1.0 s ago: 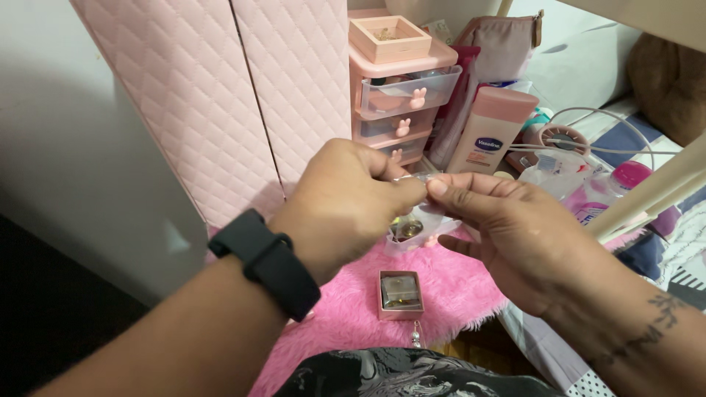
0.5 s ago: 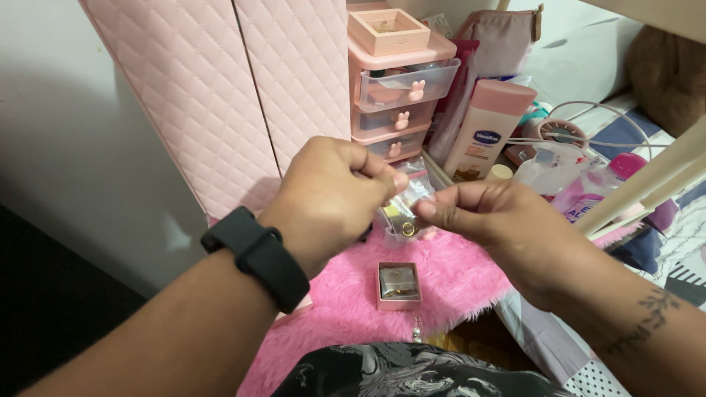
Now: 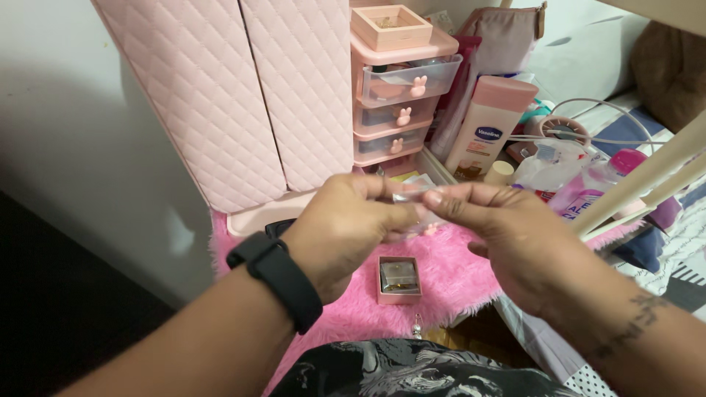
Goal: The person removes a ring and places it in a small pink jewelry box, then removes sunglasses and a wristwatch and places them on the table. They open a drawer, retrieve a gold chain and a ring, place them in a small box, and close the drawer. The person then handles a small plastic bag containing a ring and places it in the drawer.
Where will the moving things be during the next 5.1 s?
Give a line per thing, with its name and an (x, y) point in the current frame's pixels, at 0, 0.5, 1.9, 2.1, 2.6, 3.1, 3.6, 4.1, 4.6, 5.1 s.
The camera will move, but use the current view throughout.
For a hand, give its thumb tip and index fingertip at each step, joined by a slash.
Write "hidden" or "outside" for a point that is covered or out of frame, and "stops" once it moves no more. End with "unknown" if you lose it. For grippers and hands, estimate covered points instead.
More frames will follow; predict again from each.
small clear plastic bag with ring: (415, 205) (392, 276) (386, 282) stops
pearl safety-pin brooch: (417, 326) (417, 326) (442, 219) (442, 229) (437, 236) (429, 242) (417, 233) (413, 240) (417, 234) (419, 231)
left hand: (420, 206)/(423, 210) (395, 267)/(382, 264) (435, 221)/(432, 232) (430, 234)/(428, 239) (406, 247)/(408, 247) (406, 228)/(412, 224) (400, 206)/(400, 218) (409, 217)/(407, 231) (411, 218)/(404, 233) (410, 214)/(409, 222)
right hand: (442, 201)/(434, 209) (435, 249)/(435, 267) (438, 245)/(432, 258) (432, 243)/(433, 250) (439, 234)/(430, 247) (437, 259)/(422, 250) (439, 241)/(429, 252) (410, 257)/(418, 263) (413, 254)/(422, 255) (418, 252)/(430, 243)

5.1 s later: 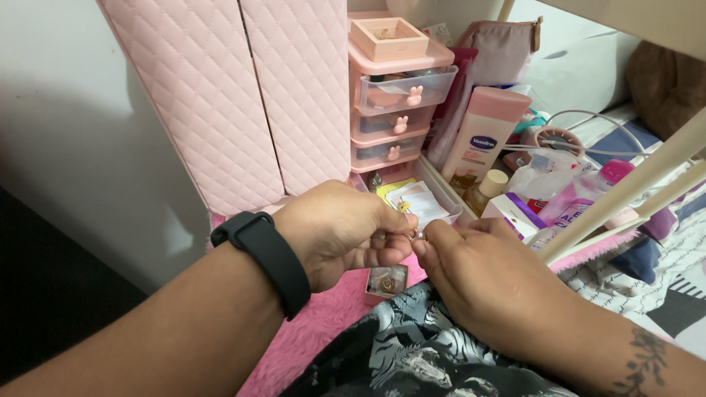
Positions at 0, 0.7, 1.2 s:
right hand: (417, 255)/(429, 247) (418, 251)/(429, 249) (445, 230)/(435, 247)

